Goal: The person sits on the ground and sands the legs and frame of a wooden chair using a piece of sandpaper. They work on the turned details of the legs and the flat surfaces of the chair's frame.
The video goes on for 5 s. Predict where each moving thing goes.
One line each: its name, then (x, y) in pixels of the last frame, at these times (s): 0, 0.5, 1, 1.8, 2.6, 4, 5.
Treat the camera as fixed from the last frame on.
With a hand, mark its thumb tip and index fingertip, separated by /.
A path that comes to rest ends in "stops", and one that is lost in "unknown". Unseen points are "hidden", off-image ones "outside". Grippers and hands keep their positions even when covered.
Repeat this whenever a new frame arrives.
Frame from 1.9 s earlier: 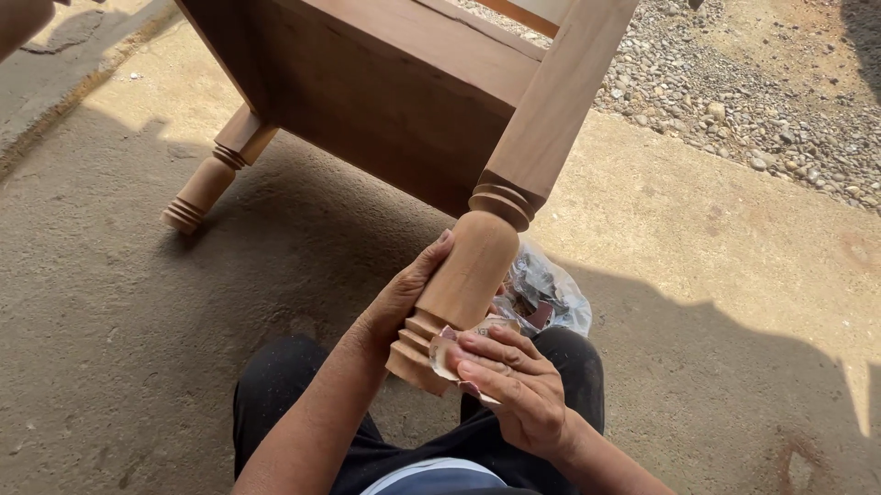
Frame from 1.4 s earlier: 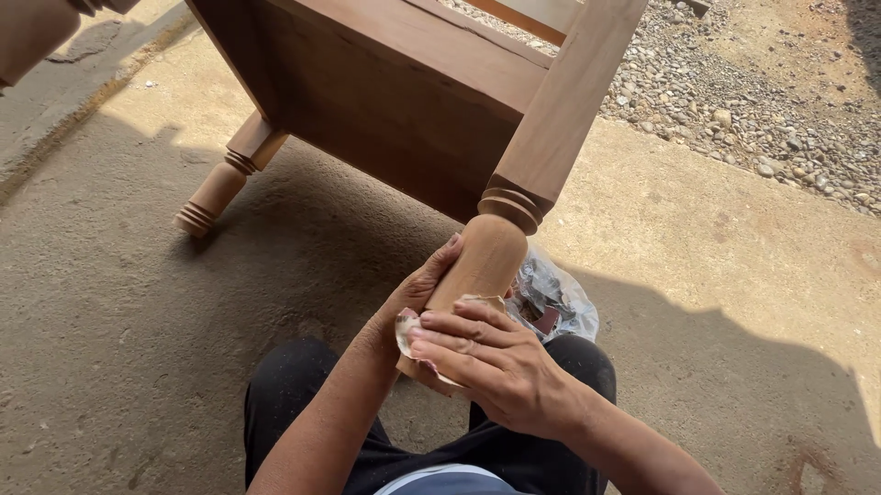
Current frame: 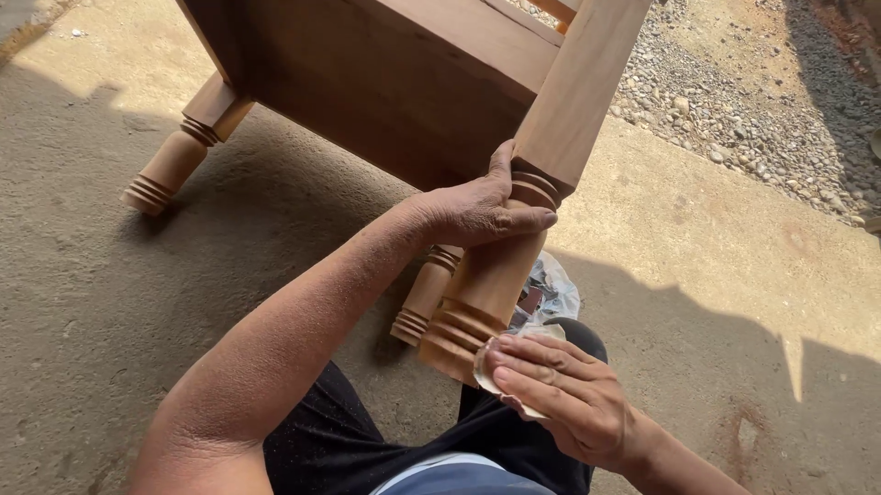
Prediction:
folded piece of reddish sandpaper: (507, 363) (461, 355) (509, 384) (429, 255) (383, 275) (486, 321) (488, 469)
left hand: (550, 221)/(496, 136) (548, 214)/(499, 136) (548, 213)/(500, 140) (418, 189)/(463, 202) (399, 268)/(393, 274) (508, 308)/(469, 287) (512, 437)/(476, 392)
right hand: (512, 395)/(495, 363) (458, 390)/(437, 360) (517, 415)/(505, 383) (429, 291)/(420, 268) (502, 191)/(472, 165) (512, 194)/(523, 184) (512, 187)/(516, 181)

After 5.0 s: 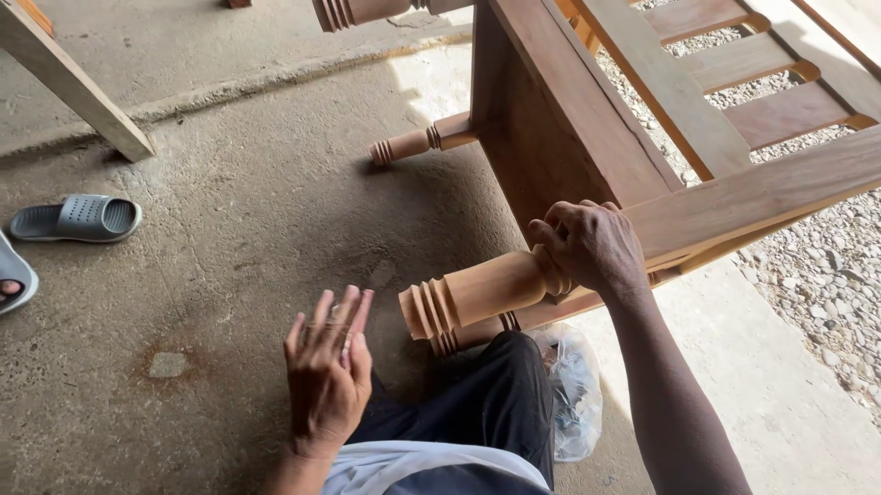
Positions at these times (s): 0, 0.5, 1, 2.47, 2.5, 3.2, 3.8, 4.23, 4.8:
folded piece of reddish sandpaper: (344, 327) (390, 297) (395, 287) (425, 282) (422, 290) (335, 248) (376, 244) (402, 338) (352, 314)
left hand: (372, 330)/(381, 292) (413, 306)/(403, 273) (408, 276)/(410, 267) (442, 292)/(436, 271) (444, 303)/(436, 276) (310, 252)/(327, 255) (380, 269)/(377, 268) (382, 377)/(376, 363) (360, 323)/(374, 294)
right hand: (533, 222)/(550, 229) (532, 217)/(548, 224) (531, 215)/(550, 223) (526, 218)/(543, 227) (526, 219)/(544, 228) (523, 218)/(543, 225) (508, 231)/(516, 207) (382, 386)/(407, 312) (355, 350)/(361, 317)

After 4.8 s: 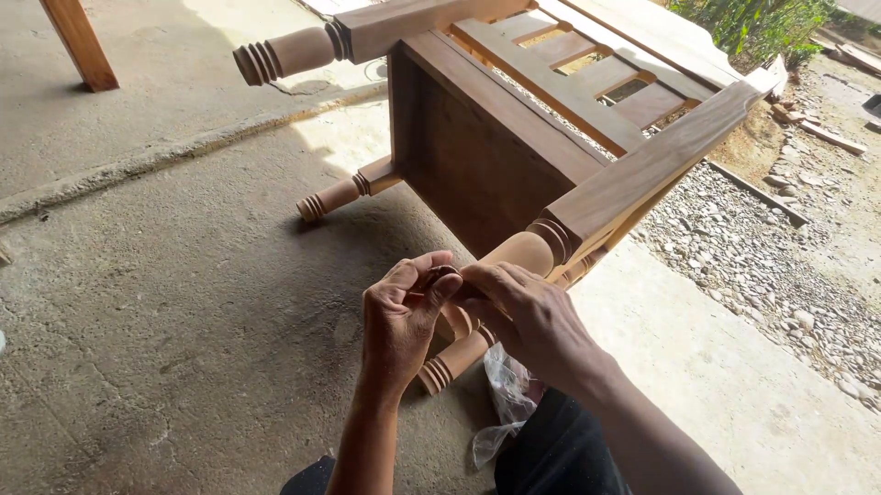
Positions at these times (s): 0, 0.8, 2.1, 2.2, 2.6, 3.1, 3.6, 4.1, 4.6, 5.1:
folded piece of reddish sandpaper: (446, 279) (439, 280) (436, 283) (423, 260) hidden hidden hidden (468, 334) (475, 321) (434, 268)
left hand: (462, 281)/(453, 260) (454, 290)/(439, 248) (420, 288)/(437, 262) (419, 288)/(439, 266) (424, 289)/(436, 262) (393, 291)/(433, 267) (374, 301)/(426, 280) (416, 272)/(440, 263) (414, 275)/(444, 269) (421, 283)/(437, 272)
right hand: (463, 309)/(458, 277) (469, 282)/(473, 296) (429, 290)/(442, 261) (422, 277)/(428, 261) (412, 291)/(425, 288) (409, 292)/(424, 294) (405, 320)/(425, 320) (464, 356)/(466, 340) (460, 326)/(463, 311) (433, 290)/(431, 281)

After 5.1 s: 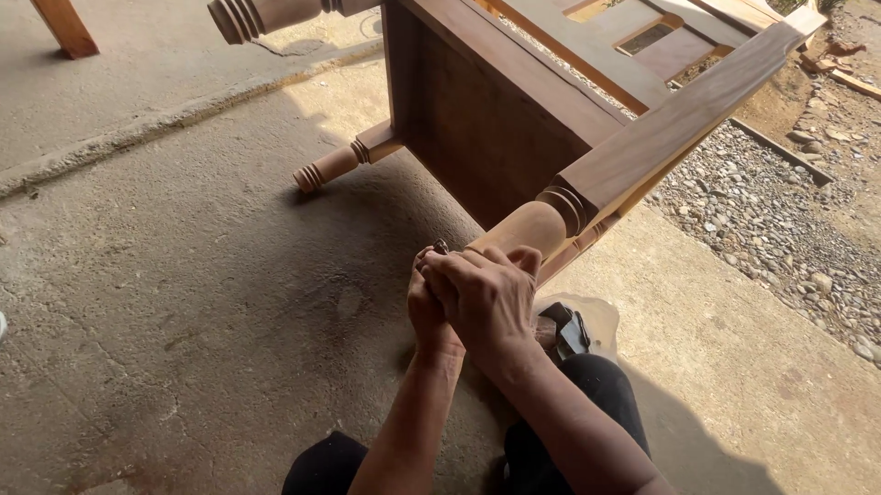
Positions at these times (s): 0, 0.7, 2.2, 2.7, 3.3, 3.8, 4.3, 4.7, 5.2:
folded piece of reddish sandpaper: (440, 253) (494, 330) (482, 312) (464, 321) (464, 330) (481, 304) (479, 318) (429, 255) (416, 270)
left hand: (428, 267)/(444, 255) (435, 276)/(435, 258) (434, 277)/(433, 259) (433, 278)/(437, 258) (432, 272)/(447, 256) (412, 257)/(429, 251) (414, 273)/(436, 268) (411, 278)/(437, 262) (421, 283)/(438, 262)
right hand: (441, 277)/(439, 267) (482, 347)/(487, 334) (475, 325)/(503, 312) (457, 335)/(465, 314) (456, 338)/(479, 333) (467, 326)/(492, 310) (459, 332)/(484, 329) (418, 273)/(454, 276) (404, 288)/(439, 274)

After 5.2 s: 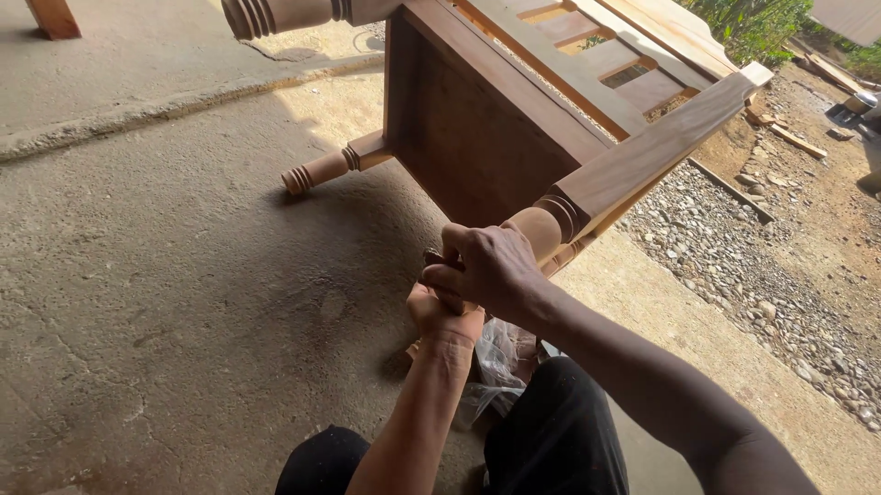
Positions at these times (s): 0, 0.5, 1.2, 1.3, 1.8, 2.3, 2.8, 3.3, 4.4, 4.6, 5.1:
folded piece of reddish sandpaper: (436, 260) (445, 266) (483, 249) (469, 236) (454, 228) (483, 260) (459, 220) hidden (470, 220) (501, 256) (528, 294)
right hand: (425, 276)/(457, 265) (433, 278)/(472, 264) (479, 257)/(498, 257) (462, 244)/(485, 250) (450, 248)/(476, 250) (473, 276)/(497, 279) (454, 231)/(479, 233) (438, 238)/(463, 235) (464, 235)/(488, 237) (485, 257)/(514, 265) (519, 295)/(537, 303)

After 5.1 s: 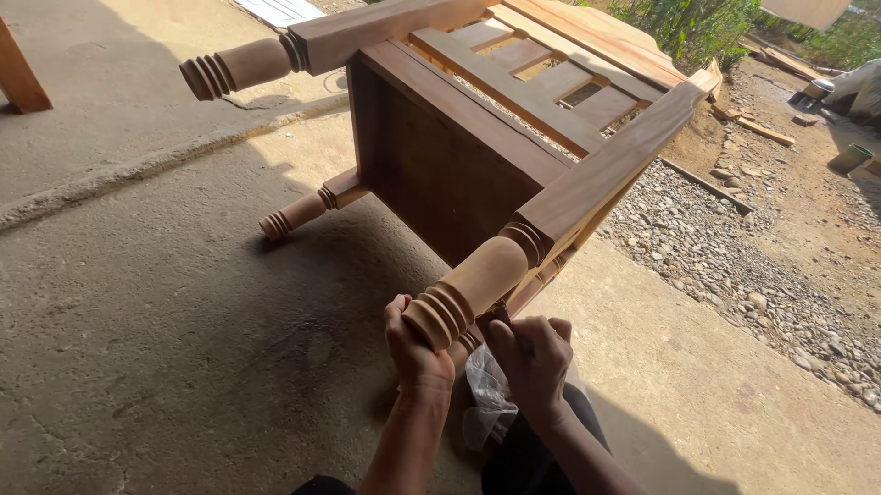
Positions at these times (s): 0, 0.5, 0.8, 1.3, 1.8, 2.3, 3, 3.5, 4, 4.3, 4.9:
folded piece of reddish sandpaper: (496, 316) (460, 276) (420, 262) (439, 267) (431, 267) hidden hidden hidden (492, 264) (483, 272) (463, 290)
left hand: (394, 297)/(413, 289) (394, 297)/(417, 291) (396, 295)/(417, 295) (393, 297)/(412, 295) (397, 300)/(407, 286) (381, 305)/(397, 291) (380, 302)/(382, 299) (380, 303)/(376, 299) (386, 303)/(380, 293) (384, 303)/(380, 291) (388, 303)/(386, 288)
right hand: (487, 318)/(506, 325) (450, 280)/(464, 278) (419, 250)/(439, 251) (441, 264)/(453, 268) (429, 263)/(454, 269) (420, 264)/(437, 265) (431, 270)/(450, 276) (416, 267)/(441, 277) (460, 285)/(482, 276) (415, 278)/(436, 275) (452, 309)/(463, 306)

